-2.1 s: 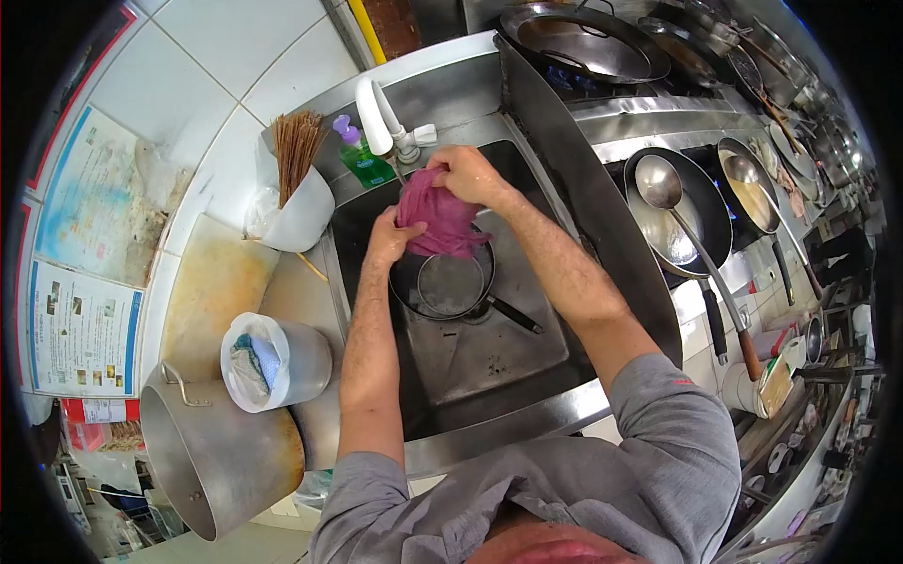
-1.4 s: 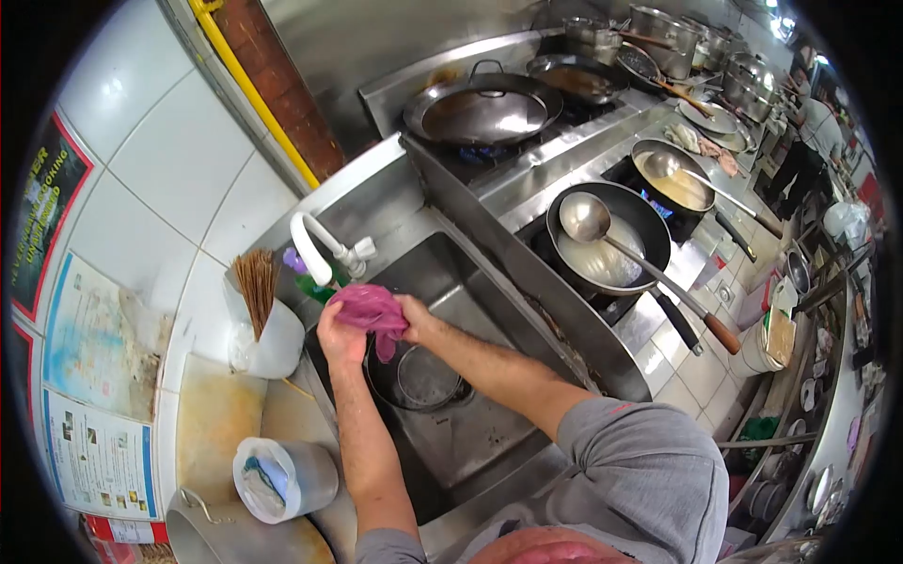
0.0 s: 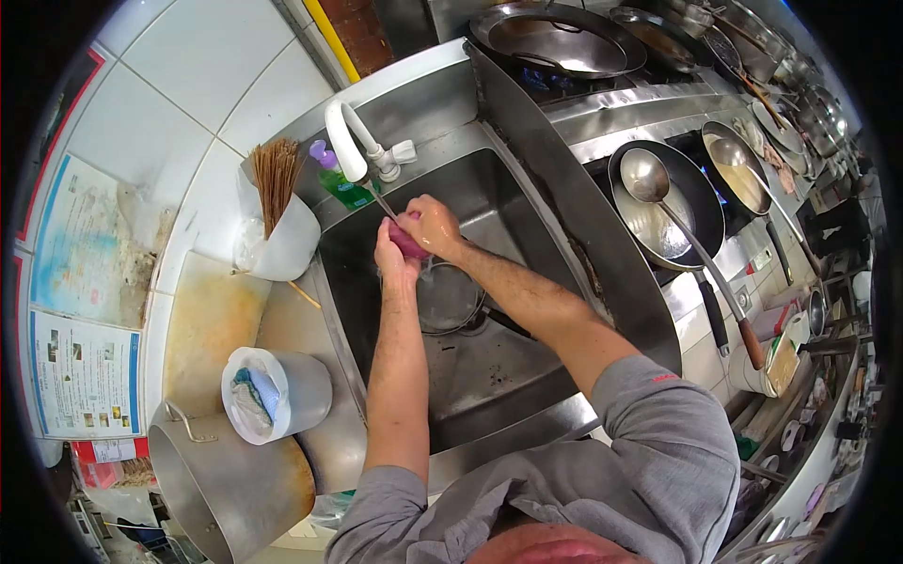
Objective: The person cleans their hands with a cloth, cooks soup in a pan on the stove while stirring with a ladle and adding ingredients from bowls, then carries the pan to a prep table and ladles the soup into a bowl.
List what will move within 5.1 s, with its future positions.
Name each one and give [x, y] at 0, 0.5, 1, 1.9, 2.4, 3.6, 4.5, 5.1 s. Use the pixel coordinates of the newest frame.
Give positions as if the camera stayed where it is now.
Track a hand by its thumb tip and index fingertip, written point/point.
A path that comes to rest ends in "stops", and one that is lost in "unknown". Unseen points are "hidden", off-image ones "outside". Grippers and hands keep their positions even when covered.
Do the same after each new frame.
pink cloth: [408, 238] [415, 235] [401, 246] [400, 212] [417, 230] [414, 236] [390, 222] [416, 224]
left hand: [383, 220]/[396, 214] [389, 218]/[409, 209] [374, 224]/[392, 213] [374, 213]/[385, 205] [390, 205]/[396, 204] [391, 213]/[399, 212] [411, 203]/[380, 205] [402, 193]/[400, 199]
right hand: [401, 218]/[409, 219] [407, 217]/[417, 200] [391, 220]/[394, 216] [394, 218]/[399, 205] [426, 194]/[417, 203] [398, 213]/[405, 210] [391, 204]/[382, 205] [416, 193]/[407, 199]

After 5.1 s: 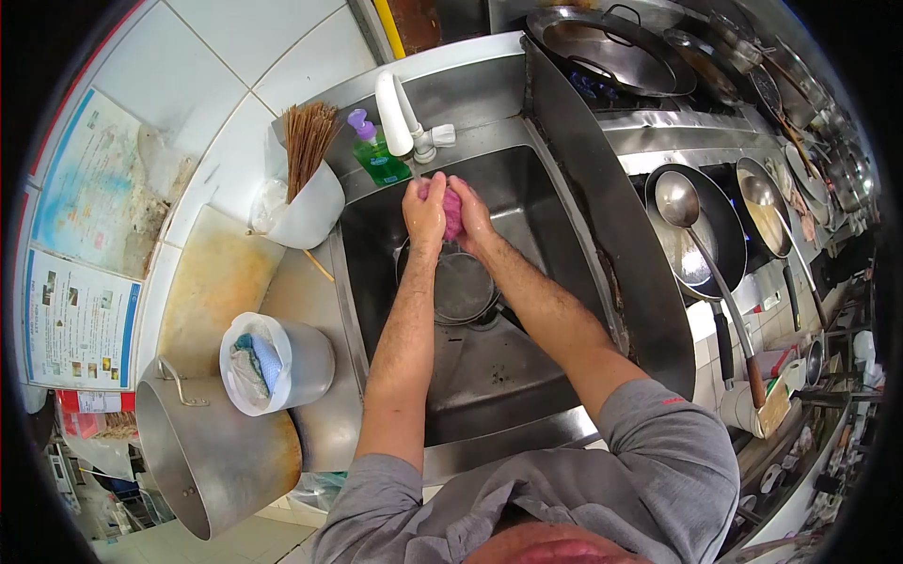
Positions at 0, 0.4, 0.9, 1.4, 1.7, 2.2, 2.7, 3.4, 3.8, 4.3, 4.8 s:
pink cloth: [449, 210] [433, 221] [436, 222] [428, 201] [434, 212] [440, 217] [452, 219] [445, 221] [453, 204] [443, 209] [443, 210]
left hand: [440, 176]/[437, 183] [433, 202]/[422, 194] [415, 195]/[422, 195] [457, 194]/[418, 186] [421, 190]/[419, 194] [434, 205]/[420, 199] [469, 215]/[443, 183] [428, 193]/[435, 196] [468, 199]/[443, 184] [451, 194]/[435, 190] [442, 177]/[433, 179]
right hand: [454, 179]/[442, 183] [452, 193]/[455, 196] [433, 195]/[433, 190] [448, 174]/[430, 182] [429, 192]/[438, 200] [455, 185]/[447, 188] [468, 200]/[457, 196] [455, 187]/[453, 190] [458, 183]/[437, 188] stops

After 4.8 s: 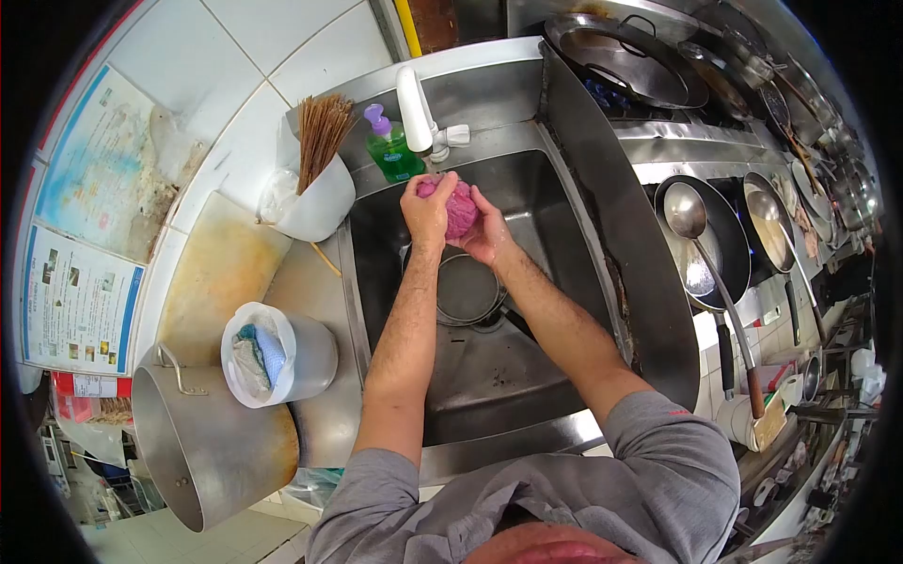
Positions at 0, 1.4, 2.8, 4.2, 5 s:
pink cloth: [456, 209] [456, 214] [465, 216] [462, 208] [432, 303]
left hand: [457, 176]/[448, 177] [445, 183]/[438, 187] [459, 185]/[447, 185] [464, 183]/[447, 180] [430, 290]/[449, 287]
right hand: [474, 187]/[448, 192] [466, 187]/[460, 187] [479, 193]/[467, 191] [482, 195]/[454, 196] [417, 355]/[412, 354]

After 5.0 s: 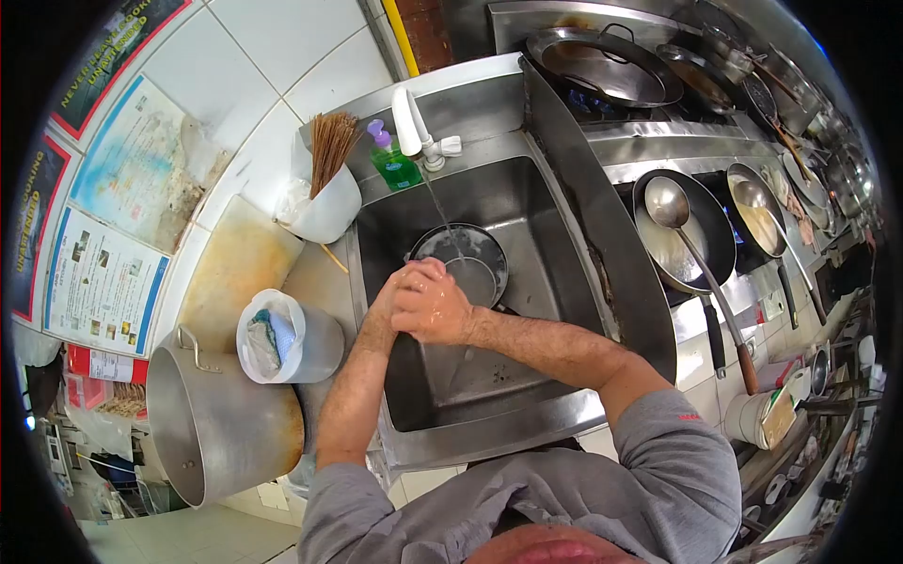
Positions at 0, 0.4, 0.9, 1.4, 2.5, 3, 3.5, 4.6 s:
pink cloth: [423, 282] [455, 339] [436, 377] [416, 413] [471, 438] [491, 445] [602, 493] outside
left hand: [422, 272]/[439, 270] [468, 351]/[472, 351] [492, 400]/[491, 393] [405, 372]/[444, 361] [497, 419]/[485, 426] [504, 417]/[500, 421] [587, 445]/[596, 446] [698, 517]/[694, 508]
right hand: [409, 327]/[404, 324] [420, 401]/[415, 398] [431, 426]/[431, 423] [420, 393]/[421, 392] [427, 477]/[426, 475] [449, 476]/[449, 471] [644, 476]/[623, 464] outside

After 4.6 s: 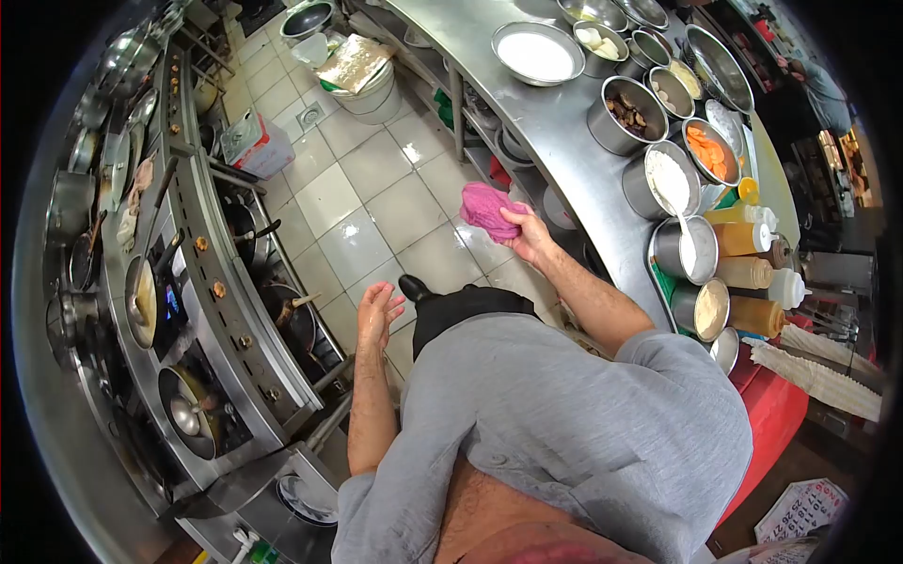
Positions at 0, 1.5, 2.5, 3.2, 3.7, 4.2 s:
pink cloth: [490, 210] [406, 72] hidden [432, 54] stops
left hand: [388, 285]/[387, 284] [293, 235]/[293, 239] [292, 156]/[290, 162] [286, 218]/[286, 228] [290, 274]/[296, 282] [298, 314]/[305, 313]
right hand: [503, 207]/[505, 201] [409, 78]/[422, 78] [436, 70]/[437, 73] [364, 92]/[365, 92] [164, 174]/[145, 175] [158, 208]/[153, 213]

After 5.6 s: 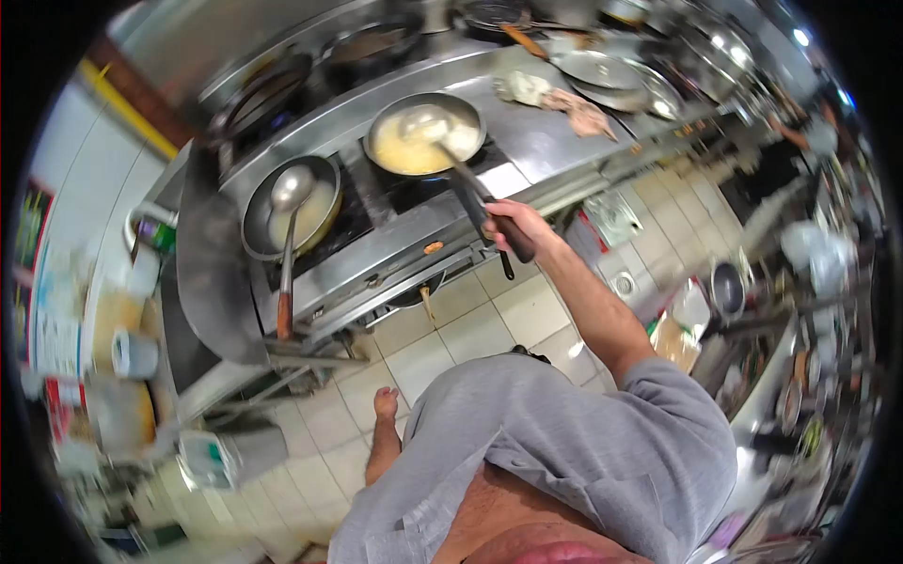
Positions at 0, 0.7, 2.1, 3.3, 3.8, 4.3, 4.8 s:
steel bowl of white liquid: outside outside [634, 488] [394, 239] [386, 227] stops
left hand: [397, 387]/[390, 388] [415, 347]/[414, 343] [475, 324]/[471, 312] [362, 309]/[361, 303] [383, 241]/[376, 222] [405, 244]/[380, 214] [405, 242]/[381, 212]
right hand: [491, 204]/[490, 212] [655, 429]/[652, 429] [611, 519]/[612, 512] [410, 260]/[407, 263] [403, 248]/[400, 255] [448, 254]/[439, 266] [524, 313]/[518, 320]

